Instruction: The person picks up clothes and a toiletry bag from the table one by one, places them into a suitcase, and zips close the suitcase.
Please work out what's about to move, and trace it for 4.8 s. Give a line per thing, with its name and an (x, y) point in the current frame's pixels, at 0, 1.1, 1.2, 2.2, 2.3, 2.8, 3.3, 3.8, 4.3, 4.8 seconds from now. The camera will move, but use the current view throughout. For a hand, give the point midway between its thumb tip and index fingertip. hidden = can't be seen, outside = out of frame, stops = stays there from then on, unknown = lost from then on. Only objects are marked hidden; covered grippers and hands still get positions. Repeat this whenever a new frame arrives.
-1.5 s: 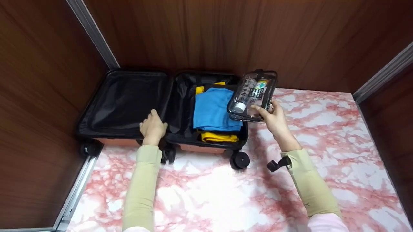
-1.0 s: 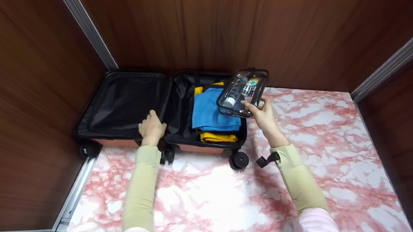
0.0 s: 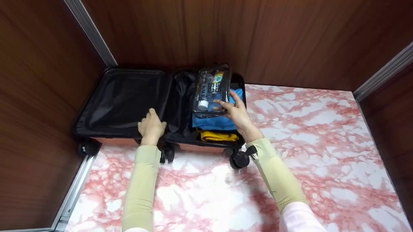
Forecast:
clear toiletry bag with black trim: (212, 90) (187, 101) (185, 102) (186, 108) stops
right hand: (227, 93) (206, 102) (205, 103) (198, 111) (198, 111) (199, 120) (200, 122) (202, 119) (213, 116) (235, 107)

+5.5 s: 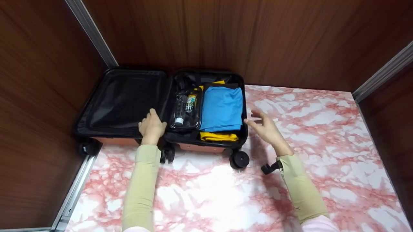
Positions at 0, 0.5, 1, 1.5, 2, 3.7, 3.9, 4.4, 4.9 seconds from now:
rose-gold wheeled suitcase: (165, 109) (165, 109) (165, 109) (165, 109) (165, 109) (162, 107) (161, 105) (161, 103) (163, 101)
right hand: (251, 113) (244, 129) (242, 132) stops

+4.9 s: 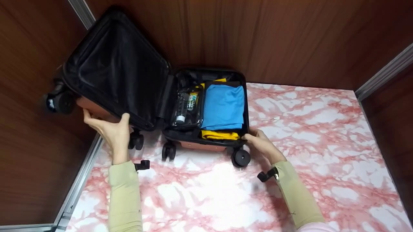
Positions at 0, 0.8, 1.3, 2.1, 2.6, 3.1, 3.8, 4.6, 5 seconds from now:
rose-gold wheeled suitcase: (165, 99) (169, 95) (175, 93) (188, 93) (195, 94) (199, 95) (205, 96) (208, 98) (208, 98)
left hand: (108, 109) (121, 103) (133, 101) (154, 102) (170, 101) (189, 105) (201, 114) (213, 126) (213, 128)

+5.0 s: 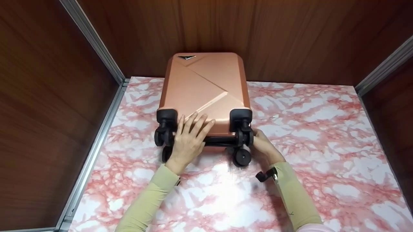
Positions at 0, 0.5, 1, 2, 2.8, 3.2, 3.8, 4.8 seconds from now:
left hand: (210, 128) (193, 117) (151, 111) (162, 120) (166, 116) (167, 116) (167, 116) (168, 129)
right hand: (243, 132) (242, 130) (251, 121) (245, 91) (244, 96) (245, 96) (229, 113) (228, 111)

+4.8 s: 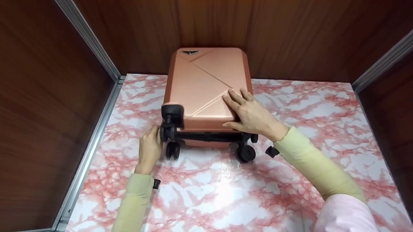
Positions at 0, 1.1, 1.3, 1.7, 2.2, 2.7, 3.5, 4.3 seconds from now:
left hand: (165, 128) (180, 143) (181, 143) (211, 144) (227, 142) (224, 146) (195, 146) unknown
right hand: (226, 108) (227, 108) (228, 108) (229, 108) (231, 105) (245, 94) (239, 103) unknown

